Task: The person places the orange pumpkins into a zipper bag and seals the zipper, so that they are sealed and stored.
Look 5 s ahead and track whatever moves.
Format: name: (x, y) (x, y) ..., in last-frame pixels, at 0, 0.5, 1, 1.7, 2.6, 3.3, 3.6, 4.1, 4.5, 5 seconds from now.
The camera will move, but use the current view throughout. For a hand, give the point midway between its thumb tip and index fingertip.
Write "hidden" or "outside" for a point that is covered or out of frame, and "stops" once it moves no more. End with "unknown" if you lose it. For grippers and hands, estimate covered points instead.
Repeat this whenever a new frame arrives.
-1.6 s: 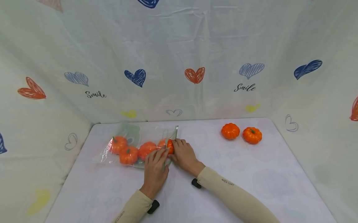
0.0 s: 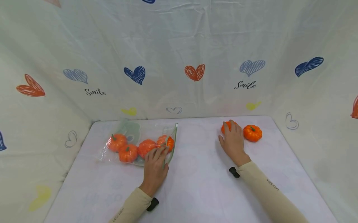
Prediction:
small orange pumpkin: (229, 128) (230, 129) (229, 129) (201, 138) (177, 153) (170, 147) (169, 150) (166, 152) (158, 149) (154, 151)
right hand: (221, 130) (229, 131) (229, 131) (201, 142) (177, 156) (166, 150) (166, 151) (167, 153) (164, 153) (172, 148)

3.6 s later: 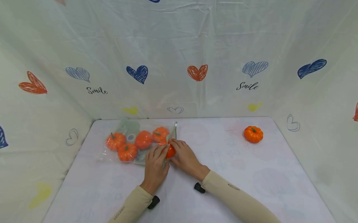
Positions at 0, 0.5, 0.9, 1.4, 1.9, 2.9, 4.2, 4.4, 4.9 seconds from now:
small orange pumpkin: (170, 150) (168, 152) (160, 149) (151, 152) stops
small orange pumpkin: (253, 134) (253, 134) (253, 134) (253, 134) (253, 134) (252, 134) (251, 133) (248, 134) (227, 136)
right hand: (167, 151) (168, 153) (165, 153) (173, 148) (206, 136) (248, 136) (249, 135) (246, 136) (225, 139)

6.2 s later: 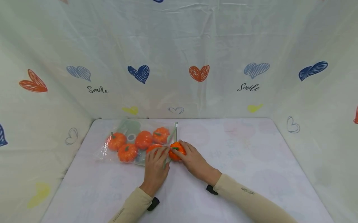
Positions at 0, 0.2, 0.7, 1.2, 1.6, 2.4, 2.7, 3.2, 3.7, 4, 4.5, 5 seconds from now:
small orange pumpkin: (177, 151) (174, 151) (169, 152) (170, 151) (170, 151) (164, 149) stops
left hand: (167, 157) (167, 157) (166, 157) (166, 157) (166, 157) (167, 156) (167, 155) (167, 155) (169, 154) (172, 153) (171, 135) (171, 126)
right hand: (174, 156) (171, 156) (165, 157) (174, 155) (172, 152) (168, 150) (167, 149) (167, 147) (172, 146) (176, 144) (180, 139) (182, 135)

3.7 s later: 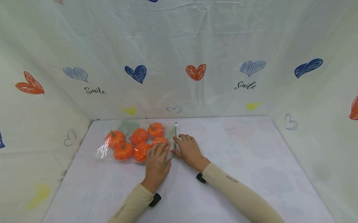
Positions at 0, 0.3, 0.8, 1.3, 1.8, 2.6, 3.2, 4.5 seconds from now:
left hand: (168, 153) (170, 152) (169, 134) (169, 125) (173, 124) (175, 126) (171, 124) (172, 124)
right hand: (171, 145) (175, 143) (178, 138) (180, 134) (180, 132) (181, 133) (176, 130) (172, 128)

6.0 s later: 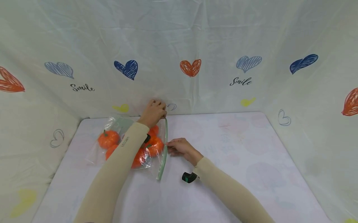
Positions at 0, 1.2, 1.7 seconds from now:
right hand: (163, 146) (166, 168) (168, 176)

